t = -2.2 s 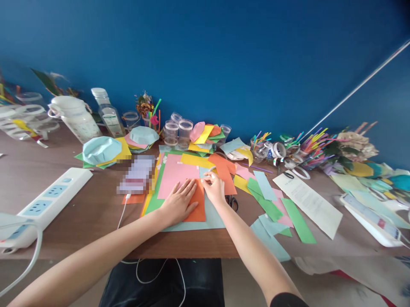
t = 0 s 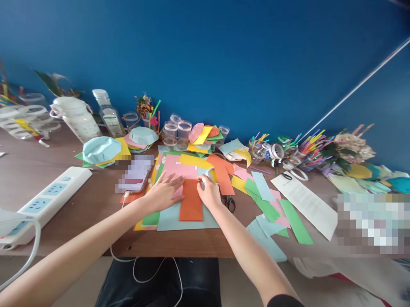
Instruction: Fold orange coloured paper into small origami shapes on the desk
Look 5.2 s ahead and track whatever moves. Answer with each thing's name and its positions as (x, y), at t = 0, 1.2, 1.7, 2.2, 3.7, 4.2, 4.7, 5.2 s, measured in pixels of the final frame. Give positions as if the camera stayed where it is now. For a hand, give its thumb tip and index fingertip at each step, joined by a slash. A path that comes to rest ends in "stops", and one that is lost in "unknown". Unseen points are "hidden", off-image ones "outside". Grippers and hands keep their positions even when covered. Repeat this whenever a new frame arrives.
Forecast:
orange origami paper: (191, 200) (187, 183) (188, 177) (187, 181) (195, 182) (193, 184) (195, 177) (194, 185)
left hand: (184, 196)/(186, 180) (176, 183)/(176, 189) (176, 173)/(179, 174) (177, 171)/(177, 167) (170, 182)/(184, 174) (187, 177)/(191, 177) (184, 172)/(186, 176) (187, 177)/(189, 179)
right hand: (200, 183)/(196, 180) (208, 174)/(208, 173) (212, 171)/(215, 171) (200, 178)/(205, 172) (213, 171)/(217, 164) (208, 173)/(212, 165) (201, 176)/(203, 169) (199, 178)/(201, 175)

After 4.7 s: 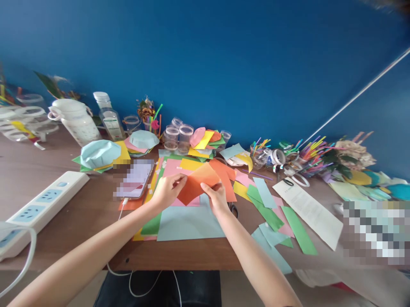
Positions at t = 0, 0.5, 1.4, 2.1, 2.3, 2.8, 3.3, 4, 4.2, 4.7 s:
orange origami paper: (197, 183) (196, 192) (197, 188) (197, 192) (198, 191) (197, 187) (200, 184) (198, 183) stops
left hand: (186, 178)/(188, 182) (189, 184)/(191, 185) (188, 183)/(189, 186) (188, 188)/(190, 187) (189, 191)/(189, 191) (189, 192)/(185, 198) (193, 187)/(195, 190) (195, 190)/(196, 184) (193, 188)/(194, 182) (189, 191)/(192, 185)
right hand: (203, 183)/(205, 176) (202, 185)/(203, 182) (199, 191)/(201, 176) (198, 190)/(202, 180) (198, 189)/(202, 181) (198, 189)/(201, 179) (197, 188)/(197, 182) (195, 189)/(195, 181) (194, 190)/(194, 180) (201, 191)/(199, 181)

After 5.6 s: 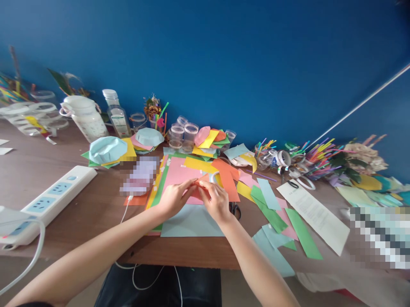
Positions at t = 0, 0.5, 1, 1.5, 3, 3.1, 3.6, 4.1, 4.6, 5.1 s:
orange origami paper: (197, 191) (195, 194) (195, 196) (196, 200) (196, 186) (198, 184) (198, 178) (198, 181) (195, 189) (196, 192)
left hand: (194, 187)/(197, 180) (195, 186)/(199, 185) (193, 185)/(198, 184) (190, 187)/(193, 189) (199, 192)/(194, 185) (199, 191)/(196, 188) (198, 188)/(194, 186) (198, 196)/(195, 193) (190, 194)/(189, 178) (202, 210)/(202, 188)
right hand: (201, 190)/(198, 183) (201, 190)/(199, 183) (202, 190)/(200, 183) (201, 191)/(199, 183) (201, 185)/(207, 180) (203, 184)/(210, 179) (200, 186)/(209, 177) (208, 181)/(214, 176) (206, 185)/(209, 182) (205, 185)/(206, 180)

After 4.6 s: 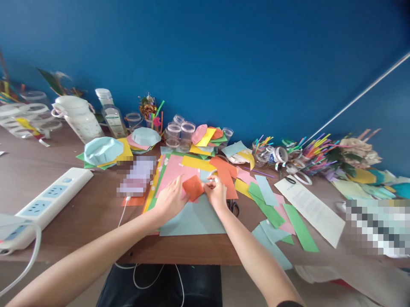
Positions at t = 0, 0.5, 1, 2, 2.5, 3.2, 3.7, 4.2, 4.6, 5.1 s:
orange origami paper: (193, 188) (194, 191) (194, 188) (193, 186) (195, 181) (196, 181) (195, 180) (193, 180) stops
left hand: (188, 193)/(187, 177) (200, 208)/(200, 187) (198, 207)/(200, 187) (199, 205)/(202, 185) (194, 183)/(198, 177) (200, 185)/(202, 175) (198, 183)/(196, 170) (190, 188)/(192, 184) (189, 187)/(192, 183) (189, 188)/(191, 173)
right hand: (204, 184)/(207, 181) (203, 183)/(204, 179) (197, 174)/(197, 170) (203, 173)/(202, 172) (202, 172)/(200, 172) (205, 175)/(200, 172) (208, 178)/(201, 169) (205, 176)/(202, 171) (200, 176)/(200, 170) (196, 181)/(197, 170)

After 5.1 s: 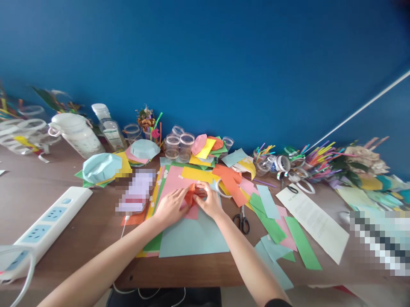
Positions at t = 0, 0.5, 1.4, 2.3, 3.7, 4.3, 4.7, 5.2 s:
left hand: (189, 203)/(190, 188) (190, 204)/(191, 188) (193, 204)/(195, 185) (189, 204)/(191, 199) (186, 216)/(190, 213) (182, 215)/(191, 209) (179, 214)/(191, 210) (180, 213)/(191, 206)
right hand: (195, 196)/(197, 184) (195, 199)/(196, 185) (194, 198)/(196, 185) (197, 198)/(196, 184) (196, 199)/(193, 185) (197, 202)/(193, 186) stops

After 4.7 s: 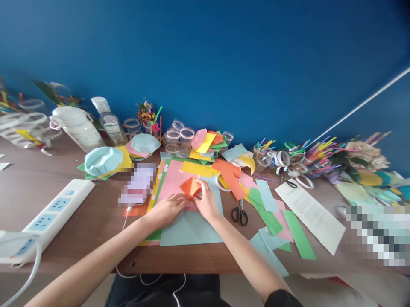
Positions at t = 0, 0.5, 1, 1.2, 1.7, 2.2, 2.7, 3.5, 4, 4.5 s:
left hand: (179, 207)/(191, 203) (180, 205)/(190, 199) (181, 203)/(190, 201) (183, 196)/(190, 192) (190, 189)/(200, 180) (186, 192)/(187, 182) (180, 193)/(186, 188) (180, 195)/(187, 189) (189, 197)/(192, 188) (191, 196)/(192, 185)
right hand: (196, 197)/(195, 180) (196, 198)/(194, 182) (195, 198)/(190, 185) (194, 198)/(189, 186) (197, 197)/(194, 182) (197, 200)/(196, 189) (198, 200)/(193, 194) (194, 213)/(189, 209) (198, 210)/(192, 204) (201, 208)/(196, 199)

